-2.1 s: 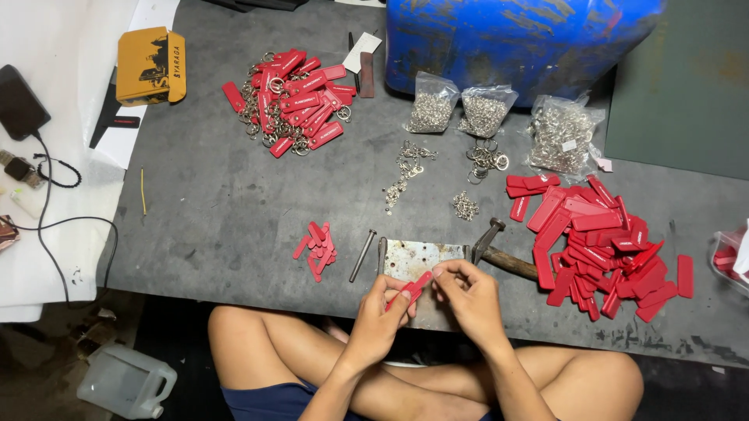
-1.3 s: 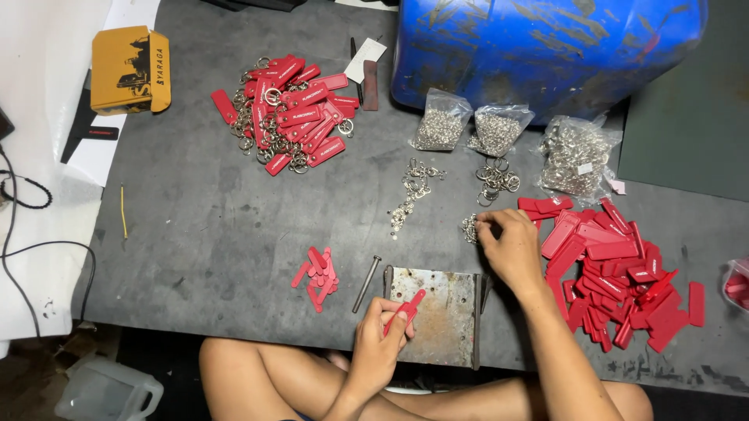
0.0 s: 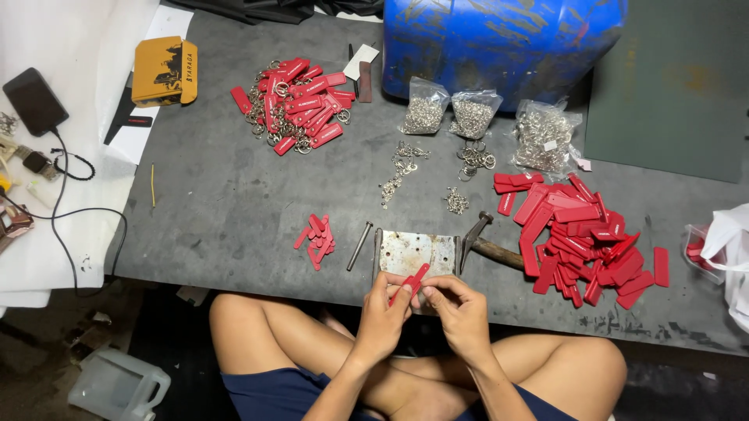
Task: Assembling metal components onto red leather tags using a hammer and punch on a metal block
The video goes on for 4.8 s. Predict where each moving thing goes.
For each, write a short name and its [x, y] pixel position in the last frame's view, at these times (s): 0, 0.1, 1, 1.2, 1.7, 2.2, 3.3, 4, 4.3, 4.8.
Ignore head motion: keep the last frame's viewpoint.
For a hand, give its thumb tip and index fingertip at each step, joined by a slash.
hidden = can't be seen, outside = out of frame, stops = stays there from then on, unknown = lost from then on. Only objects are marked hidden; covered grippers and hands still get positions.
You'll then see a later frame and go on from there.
red leather tag with strap: [411, 284] [410, 286] [416, 290] [416, 290] [416, 291] [411, 287] hidden [417, 258] [418, 270] [403, 276]
metal key ring: hidden hidden hidden hidden hidden hidden hidden [439, 246] [437, 264] hidden
left hand: [408, 290]/[408, 289] [410, 291]/[409, 288] [409, 295]/[416, 290] [421, 299]/[420, 278] [417, 294]/[428, 295] [408, 290]/[418, 294] [419, 234]/[424, 232] [413, 261]/[422, 260] [414, 273]/[424, 273] [399, 280]/[409, 284]
right hand: [427, 293]/[422, 287] [421, 295]/[418, 291] [429, 290]/[423, 281] [432, 285]/[429, 284] [436, 287]/[427, 286] [437, 278]/[425, 274] [483, 184]/[487, 182] [447, 244]/[435, 239] [445, 258]/[433, 251] [446, 230]/[444, 225]

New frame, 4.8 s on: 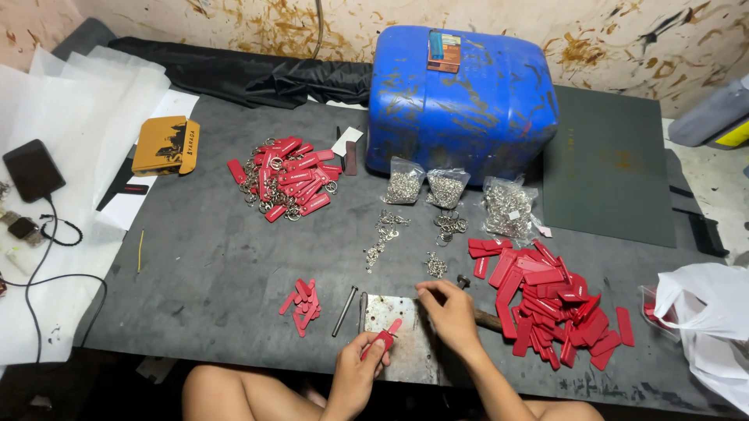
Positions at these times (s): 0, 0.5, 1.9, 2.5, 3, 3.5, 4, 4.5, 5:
red leather tag with strap: [384, 340] [385, 339] [396, 352] [395, 353] [392, 358] [396, 362] [396, 347] [402, 350] [403, 350]
left hand: [380, 345]/[390, 349] [382, 342]/[388, 341] [392, 356]/[402, 359] [393, 359]/[402, 362] [396, 361]/[402, 369] [397, 366]/[395, 376] [392, 349]/[381, 340] [397, 351]/[388, 353] [398, 351]/[388, 354]
right hand: [424, 294]/[422, 289] [398, 234]/[407, 243] [428, 329]/[426, 321] [419, 340]/[411, 340] [406, 356]/[407, 353] [413, 363]/[407, 360] [411, 346]/[407, 341] [410, 350]/[413, 341] [405, 323]/[407, 319]

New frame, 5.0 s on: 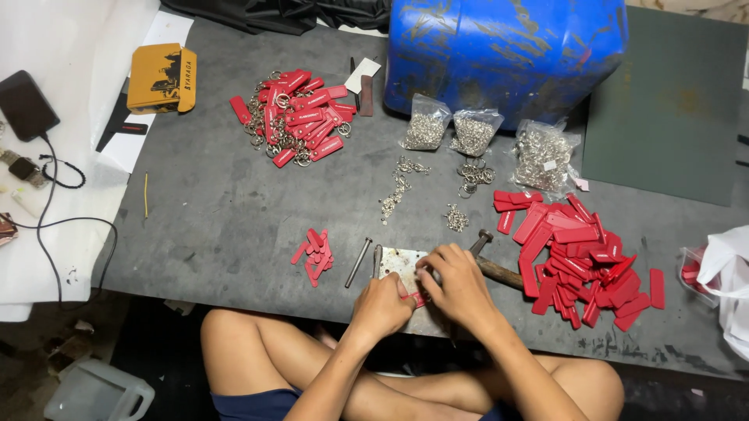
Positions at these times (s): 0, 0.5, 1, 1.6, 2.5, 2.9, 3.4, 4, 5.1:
metal rod punch: [358, 262] [358, 262] [358, 262] [358, 262] [358, 262] [358, 262] [358, 262] [363, 250] [428, 288]
small silver rivet cap: hidden hidden [413, 273] [418, 297] [421, 295] [423, 294] [422, 295] [423, 293] hidden
left hand: [412, 300]/[401, 303] [407, 301]/[397, 305] [408, 300]/[399, 305] [408, 299]/[400, 302] [406, 299]/[404, 290] [417, 303]/[414, 298] [416, 301]/[411, 301] [356, 260]/[353, 257] [417, 286]/[432, 284]
right hand: [419, 273]/[422, 269] [387, 229]/[389, 224] [416, 277]/[415, 279] [420, 299]/[421, 297] [421, 295]/[428, 280] [436, 301]/[434, 298] [434, 297]/[431, 282] [423, 299]/[423, 287] [486, 280]/[493, 253]

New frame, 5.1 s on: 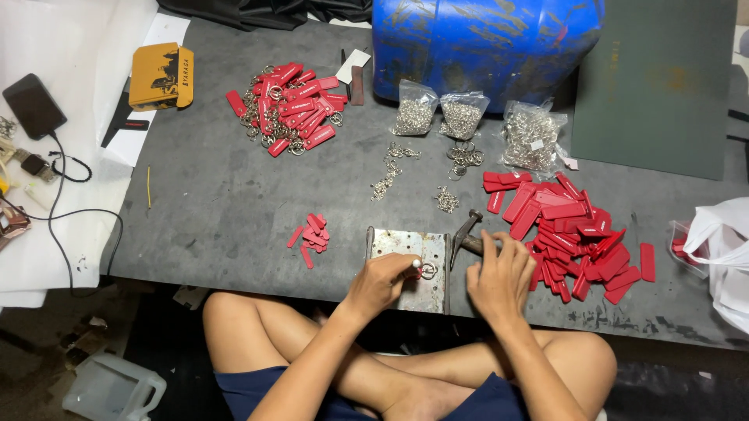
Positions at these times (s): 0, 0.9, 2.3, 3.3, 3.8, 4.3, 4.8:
red leather tag with strap: [413, 274] [413, 274] [413, 274] [403, 291] [405, 286] [407, 284] [409, 292]
metal key ring: [428, 271] [428, 271] [428, 271] [425, 280] [426, 281] [427, 273] [404, 260]
metal rod punch: [415, 264] [418, 261] [361, 234] [358, 246] stops
left hand: [408, 266]/[421, 263] [409, 266]/[422, 261] [362, 240]/[356, 227] [412, 295]/[414, 284] [417, 289]/[424, 284] [417, 284]/[422, 276] [404, 282]/[408, 263]
right hand: [476, 261]/[481, 235] [478, 269]/[490, 250] [477, 250]/[486, 230] [424, 287]/[426, 270] [431, 276]/[425, 277] [437, 266]/[425, 275] [423, 276]/[415, 264]

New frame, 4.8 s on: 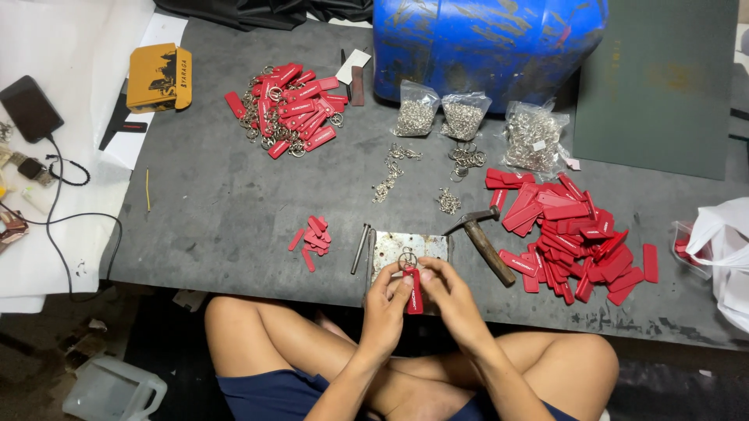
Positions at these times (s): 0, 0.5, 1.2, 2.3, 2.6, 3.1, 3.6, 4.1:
red leather tag with strap: [413, 294] [407, 289] [399, 262] hidden hidden hidden hidden hidden
metal key ring: [407, 261] [386, 272] [370, 264] hidden hidden hidden hidden hidden
small red leather strip: hidden hidden hidden [280, 227] [280, 227] [345, 262] [409, 297] [413, 301]
small silver rivet cap: hidden [401, 283] [388, 262] hidden hidden hidden hidden hidden
left hand: [408, 283]/[412, 264] [386, 272]/[391, 269] [367, 269]/[364, 258] [300, 232]/[302, 223] [321, 255]/[323, 244] [309, 220]/[308, 210] [398, 291]/[401, 283] [403, 301]/[405, 299]
right hand: [427, 277]/[418, 264] [419, 298]/[412, 296] [415, 261]/[412, 254] [359, 215]/[354, 211] [387, 269]/[383, 263] [421, 296]/[417, 289] [420, 296]/[416, 291] [420, 307]/[417, 307]

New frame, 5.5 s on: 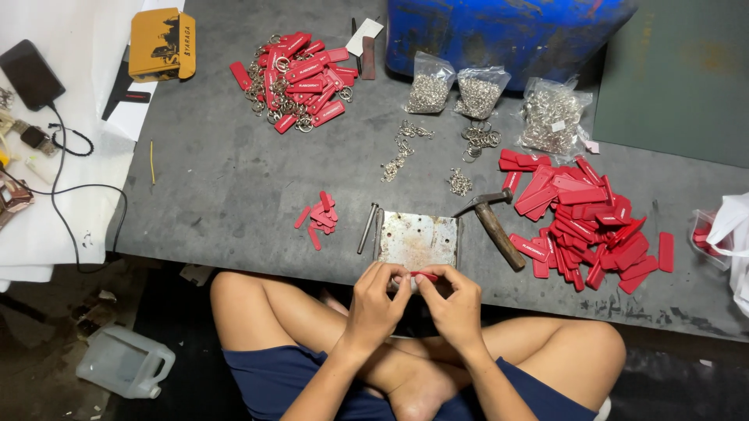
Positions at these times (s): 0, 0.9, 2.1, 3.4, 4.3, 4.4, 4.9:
small red leather strip: [421, 276] [412, 238] [410, 244] [424, 250] [422, 261] [421, 260] [423, 253]
left hand: [407, 280]/[405, 277] [366, 249]/[370, 244] [399, 241]/[408, 239] [421, 251]/[418, 250] [419, 257]/[416, 258] stops
right hand: [421, 281]/[422, 276] [419, 252]/[421, 242] [420, 252]/[415, 248] [426, 247]/[426, 254] [421, 261]/[421, 265] [423, 259]/[421, 263] [426, 255]/[425, 255]

